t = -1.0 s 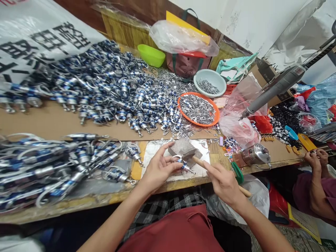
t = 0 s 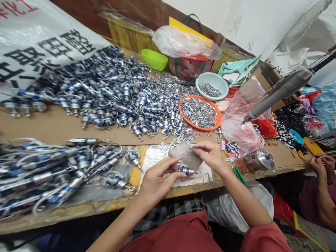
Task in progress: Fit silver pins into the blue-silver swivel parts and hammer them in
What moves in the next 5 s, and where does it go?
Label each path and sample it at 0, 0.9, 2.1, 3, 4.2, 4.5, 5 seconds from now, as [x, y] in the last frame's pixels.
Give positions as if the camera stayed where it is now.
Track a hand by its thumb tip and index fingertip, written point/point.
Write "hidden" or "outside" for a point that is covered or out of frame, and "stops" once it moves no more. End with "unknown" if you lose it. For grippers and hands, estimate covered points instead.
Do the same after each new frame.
wooden-handled hammer: [206, 150] [206, 150] [206, 150] [206, 150] [218, 163] [221, 172] [221, 172]
left hand: [183, 172]/[183, 159] [182, 173]/[184, 177] [185, 173]/[178, 151] stops
right hand: [194, 147]/[190, 147] [197, 178]/[185, 177] [193, 160]/[186, 163] [181, 165]/[183, 167] [214, 162]/[213, 154] [190, 158]/[192, 149] [189, 169]/[182, 167]

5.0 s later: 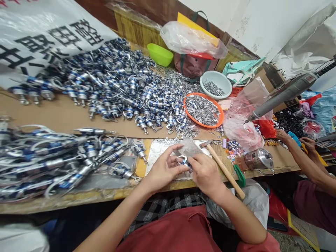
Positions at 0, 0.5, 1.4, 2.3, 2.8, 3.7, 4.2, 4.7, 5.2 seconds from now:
wooden-handled hammer: [223, 167] [223, 167] [220, 161] [226, 159] [221, 154] [225, 159] [228, 164] stops
blue-silver swivel part: [185, 162] [184, 161] [187, 164] [148, 148] hidden hidden hidden hidden hidden
blue-silver swivel part: [142, 124] [142, 124] [142, 124] [142, 124] [142, 124] [186, 159] [185, 160] [188, 162] [189, 168]
left hand: [190, 168]/[183, 147] [190, 167]/[183, 147] [190, 168]/[183, 147] [154, 151]/[139, 133] [130, 119]/[123, 114] [187, 159]/[186, 156] [186, 161]/[189, 157] [188, 164]/[187, 163] [188, 168]/[187, 171]
right hand: [193, 164]/[186, 162] [192, 164]/[186, 162] [218, 163]/[216, 156] [222, 161]/[222, 152] [215, 148]/[213, 145] [201, 132]/[198, 131] [194, 158]/[187, 163] [197, 170]/[190, 168] [199, 173]/[191, 174]

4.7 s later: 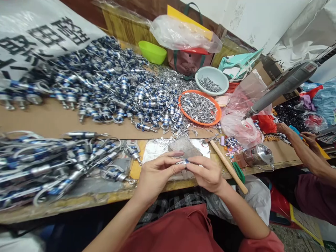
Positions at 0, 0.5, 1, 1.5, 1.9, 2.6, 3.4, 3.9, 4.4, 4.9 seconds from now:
wooden-handled hammer: [225, 162] [225, 162] [225, 162] [225, 162] [225, 162] [225, 162] [222, 157] [209, 172] [220, 162] [215, 163]
left hand: [184, 165]/[182, 163] [182, 169]/[181, 172] [184, 164]/[182, 159] [185, 163]/[175, 143] [184, 163]/[175, 142] [184, 164]/[175, 141] [183, 163]/[175, 141] [184, 163]/[174, 141] [183, 164]/[180, 156] [183, 163]/[183, 164]
right hand: [193, 170]/[185, 168] [195, 173]/[186, 174] [187, 172]/[184, 170] [198, 134]/[195, 131] [196, 141]/[192, 141] [185, 159]/[184, 161] [219, 157]/[219, 151] [218, 176]/[203, 162] [216, 164]/[214, 153] [211, 132]/[207, 132]

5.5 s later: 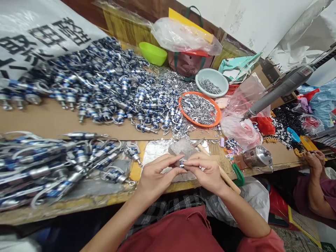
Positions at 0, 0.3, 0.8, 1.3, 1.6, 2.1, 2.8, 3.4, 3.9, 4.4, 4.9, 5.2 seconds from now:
wooden-handled hammer: [220, 170] [220, 170] [220, 170] [220, 170] [220, 170] [220, 170] [212, 161] [209, 173] [215, 159] [215, 164] stops
blue-silver swivel part: [181, 163] [183, 166] [187, 167] [183, 164] [183, 168] [183, 167] [184, 167] [184, 167] [184, 167] [183, 165] [182, 164] [183, 167]
left hand: [183, 167]/[186, 157] [182, 168]/[187, 165] [185, 168]/[187, 171] [187, 169]/[183, 155] [186, 166]/[181, 152] [184, 166]/[177, 150] [185, 166]/[178, 150] [184, 166]/[176, 149] [184, 167]/[181, 166] [183, 165]/[184, 165] [185, 169]/[185, 154] [185, 170]/[189, 164]
right hand: [187, 165]/[181, 166] [189, 168]/[182, 168] [198, 176]/[186, 174] [191, 169]/[187, 167] [208, 133]/[204, 134] [199, 153]/[191, 154] [210, 161]/[207, 152] [225, 182]/[211, 171] [215, 161]/[211, 154] [201, 134]/[197, 135] [188, 162]/[185, 163] [188, 168]/[184, 169]

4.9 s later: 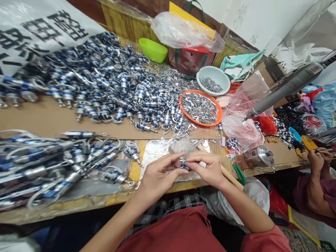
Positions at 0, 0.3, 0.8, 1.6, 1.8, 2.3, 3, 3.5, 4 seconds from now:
blue-silver swivel part: [184, 165] [185, 168] [188, 170] [185, 168] [185, 168] [183, 165] stops
left hand: [186, 169]/[186, 155] [187, 171]/[191, 165] [186, 171]/[188, 172] [189, 172]/[182, 152] [189, 171]/[181, 151] stops
right hand: [189, 162]/[186, 163] [190, 169]/[186, 170] [199, 182]/[189, 180] [203, 145]/[198, 145] [206, 132]/[203, 133] [196, 154]/[191, 155] [202, 153]/[198, 149] [192, 158]/[195, 144] [192, 164]/[184, 163]

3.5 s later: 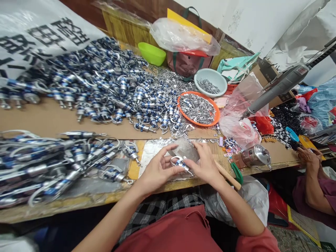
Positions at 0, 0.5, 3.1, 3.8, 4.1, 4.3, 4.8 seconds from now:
blue-silver swivel part: [143, 127] [143, 127] [143, 127] [156, 137] [172, 147] [179, 158] [180, 158]
right hand: [190, 157]/[193, 143] [189, 162]/[182, 161] [193, 133]/[187, 129] [194, 132]/[191, 132] [195, 131]/[192, 131] [183, 151]/[180, 151] [183, 159]/[181, 159]

